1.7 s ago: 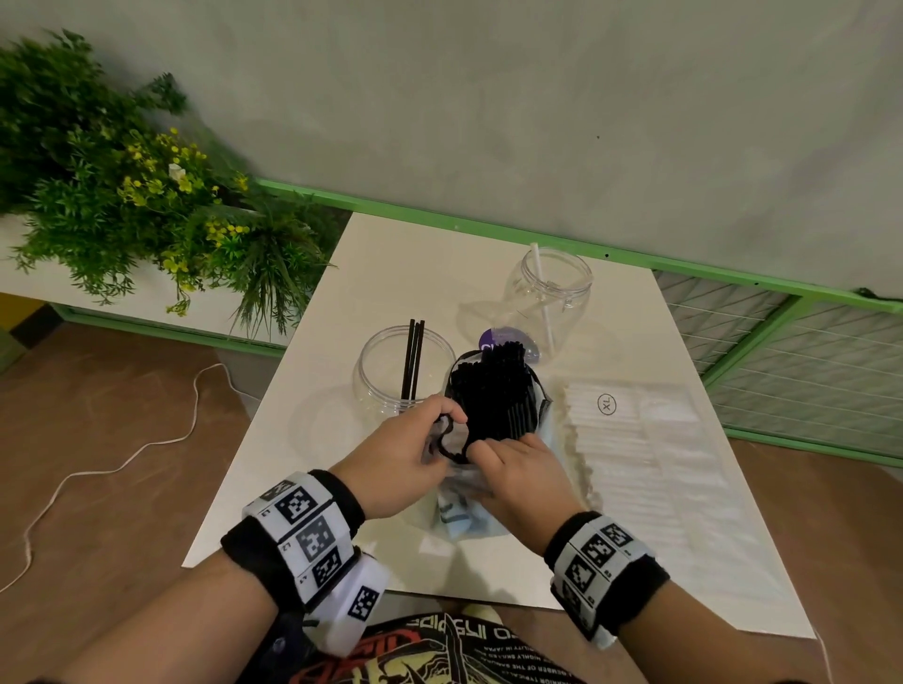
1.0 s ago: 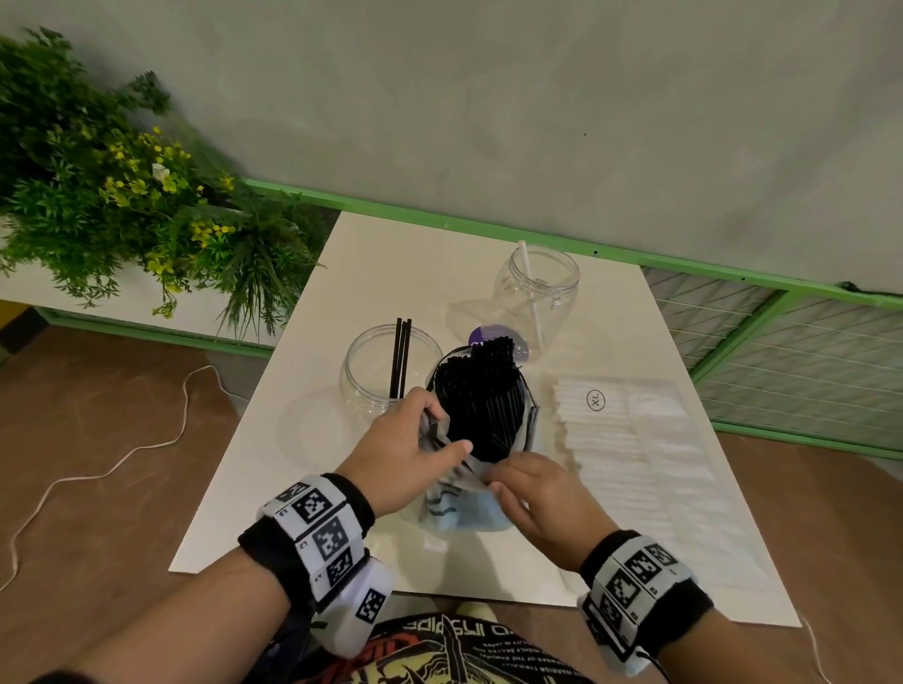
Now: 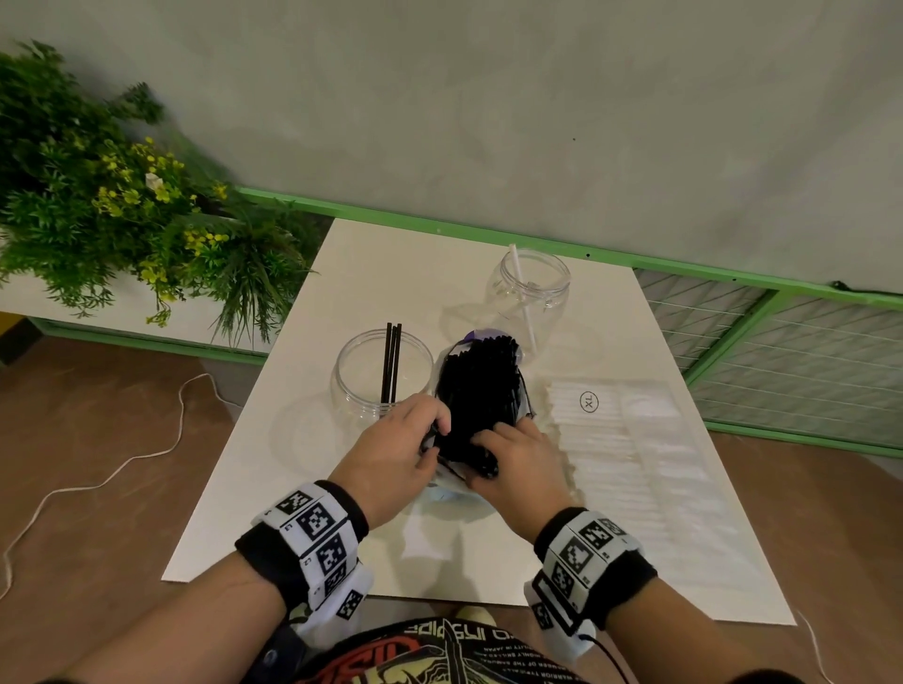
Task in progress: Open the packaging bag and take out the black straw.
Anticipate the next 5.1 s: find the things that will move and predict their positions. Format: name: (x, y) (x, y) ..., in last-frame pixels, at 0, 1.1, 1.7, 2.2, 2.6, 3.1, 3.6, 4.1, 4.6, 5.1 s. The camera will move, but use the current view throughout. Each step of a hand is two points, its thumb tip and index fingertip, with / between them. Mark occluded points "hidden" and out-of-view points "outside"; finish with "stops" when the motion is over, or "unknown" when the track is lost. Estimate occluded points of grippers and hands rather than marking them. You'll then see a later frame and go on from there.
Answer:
translucent plastic packaging bag: (457, 477) (474, 480) (456, 489) (452, 494) (474, 484) (478, 468) (485, 483) (456, 493) (452, 491) (447, 490)
left hand: (429, 451)/(449, 433) (428, 441)/(423, 424) (419, 446)/(444, 417) (429, 445)/(461, 419) (424, 442)/(456, 421) (418, 437)/(458, 432) (425, 438)/(463, 416) (428, 443)/(462, 404) (450, 450)/(470, 395) (458, 433)/(459, 402)
right hand: (461, 483)/(469, 457) (524, 403)/(518, 373) (461, 463)/(463, 422) (447, 461)/(453, 434) (499, 419)/(506, 386) (522, 402)/(540, 379) (535, 426)/(570, 382) (478, 460)/(464, 438) (444, 483)/(461, 445) (459, 456)/(463, 443)

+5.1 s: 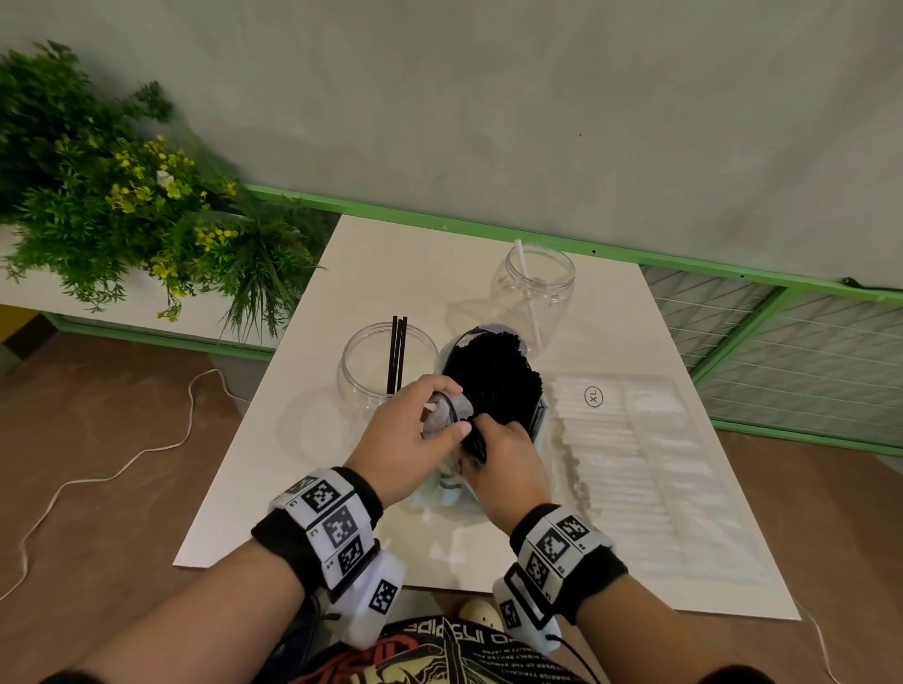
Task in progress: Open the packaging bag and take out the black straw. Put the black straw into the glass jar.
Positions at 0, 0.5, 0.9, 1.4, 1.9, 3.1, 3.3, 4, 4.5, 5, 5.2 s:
translucent plastic packaging bag: (451, 479) (456, 476) (472, 478) (458, 483) (477, 481) (486, 482) (493, 474) (502, 516) (505, 521) (509, 548) (461, 579)
large bundle of black straws: (494, 381) (485, 387) (491, 390) (490, 391) (488, 400) (531, 410) (541, 416) (539, 426) (525, 432) (491, 446) (429, 468)
left hand: (462, 423)/(463, 392) (428, 419)/(423, 407) (416, 447)/(455, 423) (432, 436)/(454, 411) (435, 420)/(422, 402) (488, 379)/(497, 406) (486, 378)/(509, 396) (545, 499)/(517, 375) (511, 482)/(497, 425) (503, 526)/(486, 475) (456, 553)/(432, 491)
right hand: (463, 447)/(467, 434) (475, 427)/(482, 435) (515, 416)/(543, 363) (501, 493)/(488, 482) (525, 453)/(507, 454) (493, 464)/(576, 388) (502, 469)/(583, 390) (505, 480)/(550, 408) (518, 497)/(533, 411) (507, 513)/(499, 426) (448, 533)/(437, 437)

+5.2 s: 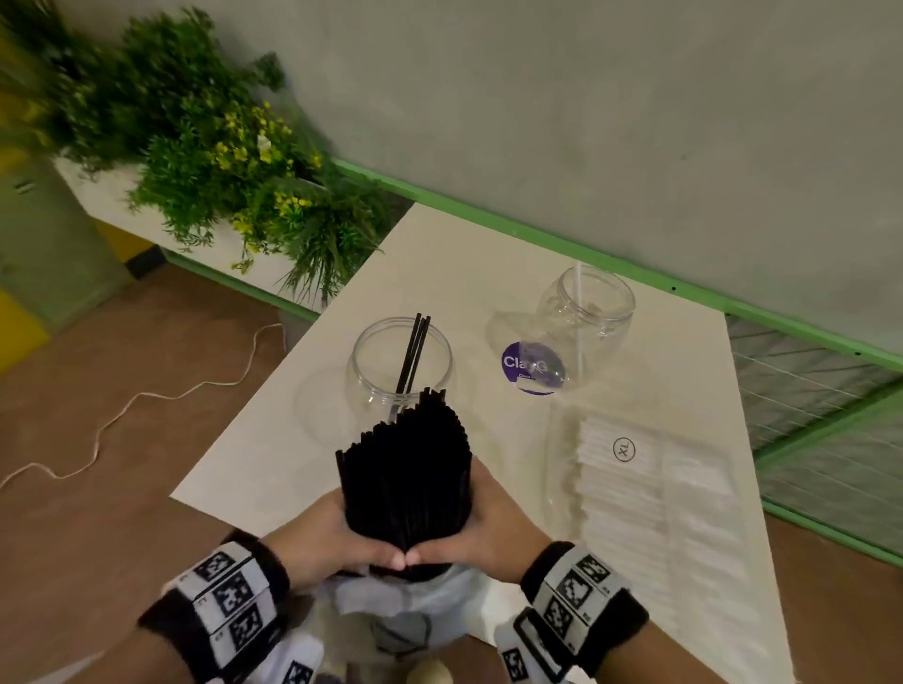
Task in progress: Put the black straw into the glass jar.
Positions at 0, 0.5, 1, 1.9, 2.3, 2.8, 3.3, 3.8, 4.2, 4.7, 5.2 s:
translucent plastic packaging bag: (404, 606) (222, 495) (267, 484) (258, 476) (273, 472) (268, 468) stops
large bundle of black straws: (406, 479) (234, 389) (288, 390) (243, 385) (257, 380) stops
handful of black straws: hidden hidden hidden (218, 364) (254, 270) (344, 331) (338, 353) (366, 350) (357, 348) (366, 342) (386, 353)
left hand: (406, 577)/(405, 503) (236, 457)/(232, 400) (289, 436)/(275, 394) (232, 443)/(254, 381) (243, 440)/(268, 381) (246, 433)/(270, 376) (239, 431)/(262, 379) (243, 435)/(268, 381) (246, 437)/(270, 382) (240, 436)/(265, 379) (233, 436)/(267, 380)
right hand: (403, 555)/(426, 450) (225, 439)/(254, 357) (275, 435)/(316, 377) (304, 337)/(318, 351) (390, 217)/(385, 217) (400, 302)/(410, 295) (388, 323)/(390, 303) (444, 310)/(433, 290) (393, 306)/(408, 284) (417, 277)/(420, 284) (437, 303)/(437, 307)

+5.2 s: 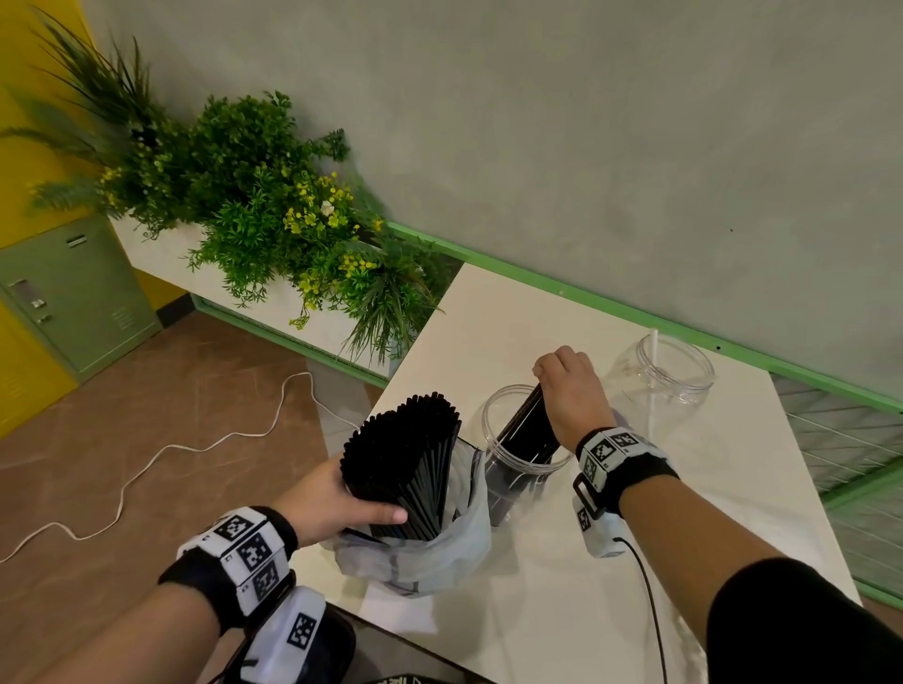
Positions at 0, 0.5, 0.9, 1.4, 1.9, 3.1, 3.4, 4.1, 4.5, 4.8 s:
translucent plastic packaging bag: (419, 556) (417, 556) (397, 565) (406, 565) (411, 564) stops
handful of black straws: hidden hidden hidden (468, 481) (519, 425) (519, 429) (520, 426) (518, 427) (508, 427) (523, 424)
right hand: (543, 374)/(539, 377) (483, 433)/(504, 381) (399, 515)/(424, 442) (439, 458)/(463, 465) (539, 354)/(559, 338) (515, 398)/(535, 376) (535, 405)/(544, 358) (537, 376)/(544, 343) (495, 377)/(509, 382) (518, 375)/(532, 368)

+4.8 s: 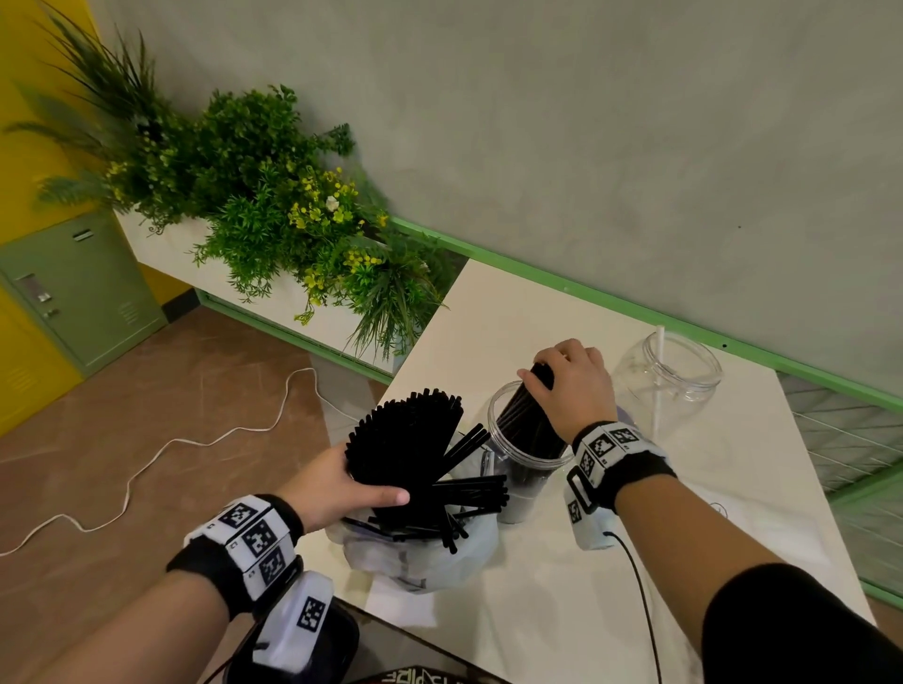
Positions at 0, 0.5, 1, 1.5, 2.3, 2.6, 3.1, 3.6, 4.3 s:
translucent plastic packaging bag: (422, 557) (420, 558) (420, 559) (417, 559) (400, 563) (414, 559) (427, 554) stops
handful of black straws: hidden hidden hidden hidden (460, 496) (482, 475) (520, 430) (478, 465) (517, 432)
right hand: (524, 371)/(538, 365) (540, 361)/(542, 361) (549, 384)/(552, 368) (433, 582)/(489, 461) (440, 483)/(463, 427) (497, 421)/(507, 396) (552, 363)/(559, 347) (465, 439)/(522, 385) (551, 361)/(545, 342)

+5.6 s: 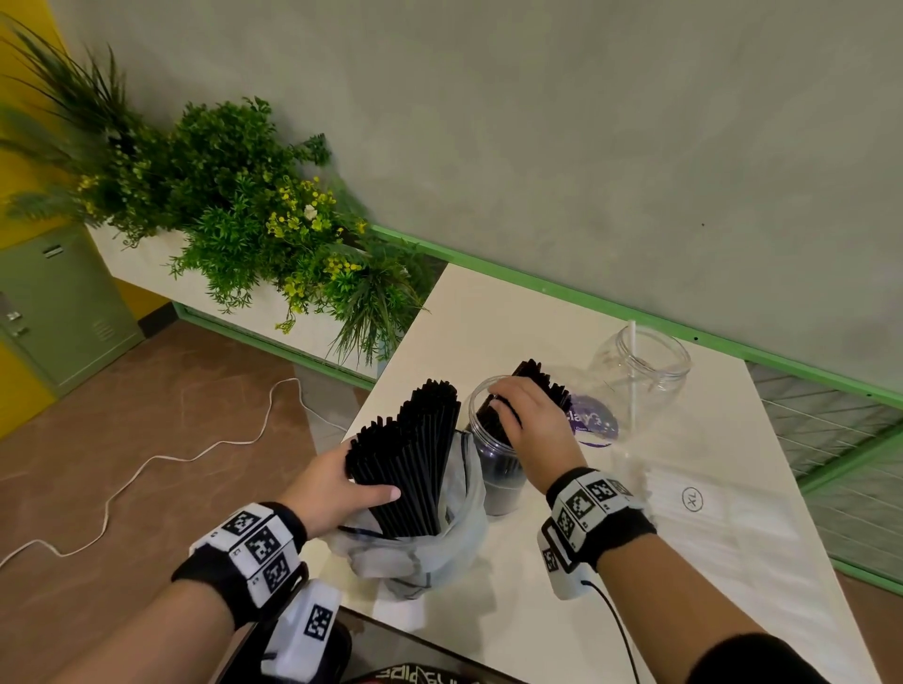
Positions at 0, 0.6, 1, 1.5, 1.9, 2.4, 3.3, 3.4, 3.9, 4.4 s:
handful of black straws: (497, 427) (502, 425) (499, 422) (509, 417) (507, 415) (513, 413) (503, 414) stops
right hand: (502, 400)/(491, 388) (507, 394)/(496, 388) (486, 424)/(487, 394) (501, 353)/(507, 353) (522, 372)/(515, 360) (568, 406)/(565, 383) (497, 371)/(523, 351) (499, 374)/(524, 348) (480, 378)/(494, 363) (485, 371)/(488, 352)

